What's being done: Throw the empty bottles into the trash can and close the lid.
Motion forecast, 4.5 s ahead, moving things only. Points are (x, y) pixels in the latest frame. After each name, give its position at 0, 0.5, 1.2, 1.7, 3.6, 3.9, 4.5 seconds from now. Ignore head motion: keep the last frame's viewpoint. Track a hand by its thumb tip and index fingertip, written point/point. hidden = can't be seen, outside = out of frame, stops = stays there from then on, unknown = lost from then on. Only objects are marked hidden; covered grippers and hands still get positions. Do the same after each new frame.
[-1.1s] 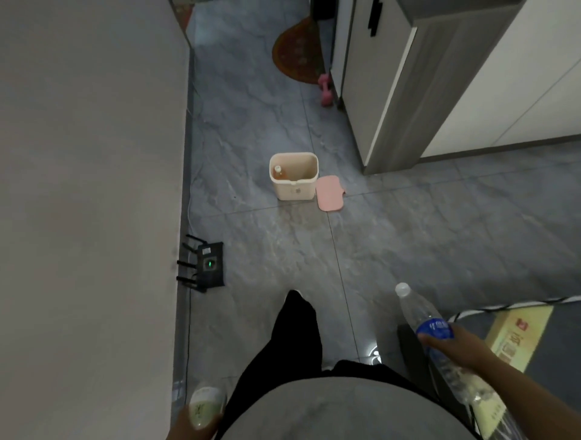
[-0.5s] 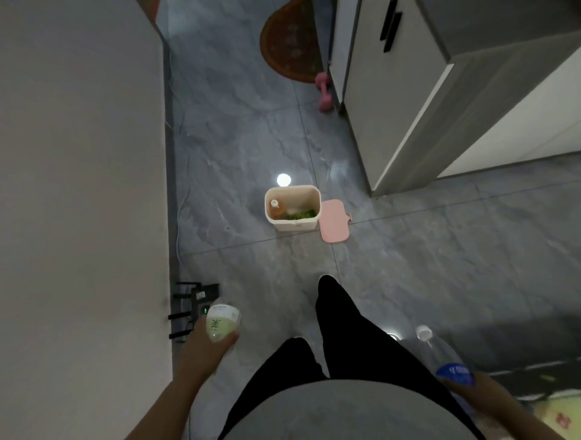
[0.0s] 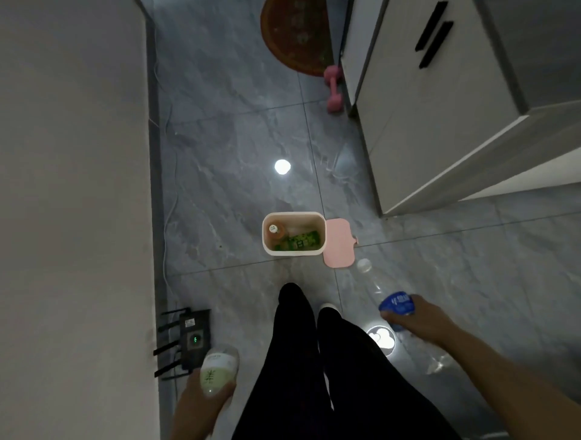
clear bottle with blue label: (403, 315) (316, 256) (308, 242) (315, 233) stops
bottle with pale green label: (218, 374) (276, 247) (294, 233) stops
pink trash can lid: (339, 243) (339, 243) (339, 243) (339, 243) (346, 244) (353, 238) (361, 228)
left hand: (241, 380)/(215, 370) (284, 246)/(271, 243) (297, 230)/(288, 231) (281, 234)/(281, 239) (265, 237)/(264, 233) (264, 236)/(265, 236) (267, 235)/(268, 242)
right hand: (379, 314)/(399, 307) (301, 250)/(308, 255) (298, 230)/(304, 242) (321, 235)/(321, 248) (359, 245)/(362, 244) (367, 249)/(367, 247) (358, 242)/(358, 241)

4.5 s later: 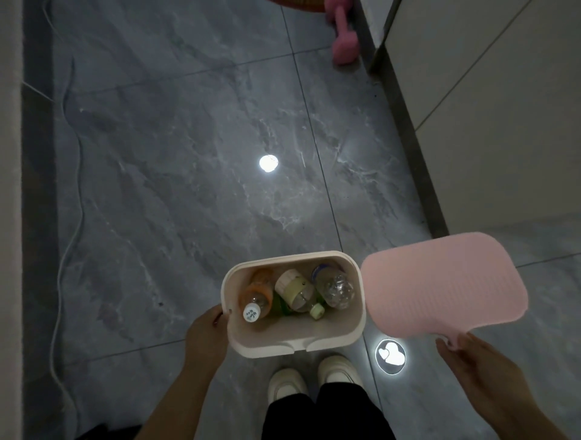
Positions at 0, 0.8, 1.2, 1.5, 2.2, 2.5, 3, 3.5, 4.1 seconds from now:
pink trash can lid: (444, 285) (315, 298) (292, 300) stops
left hand: (230, 314)/(236, 323) (228, 319)/(237, 328) (224, 318)/(238, 311) (224, 318)/(238, 309) (231, 311)/(239, 316) (232, 314)/(238, 315) (228, 318)/(238, 313) (228, 319)/(235, 314) (227, 331)/(230, 322)
right hand: (440, 319)/(431, 310) (337, 342)/(332, 336) (305, 345)/(303, 339) (298, 352)/(298, 349) (294, 361)/(290, 362) (290, 362)/(287, 368) (292, 361)/(293, 363) (303, 339)/(302, 357) (314, 358)/(308, 370)

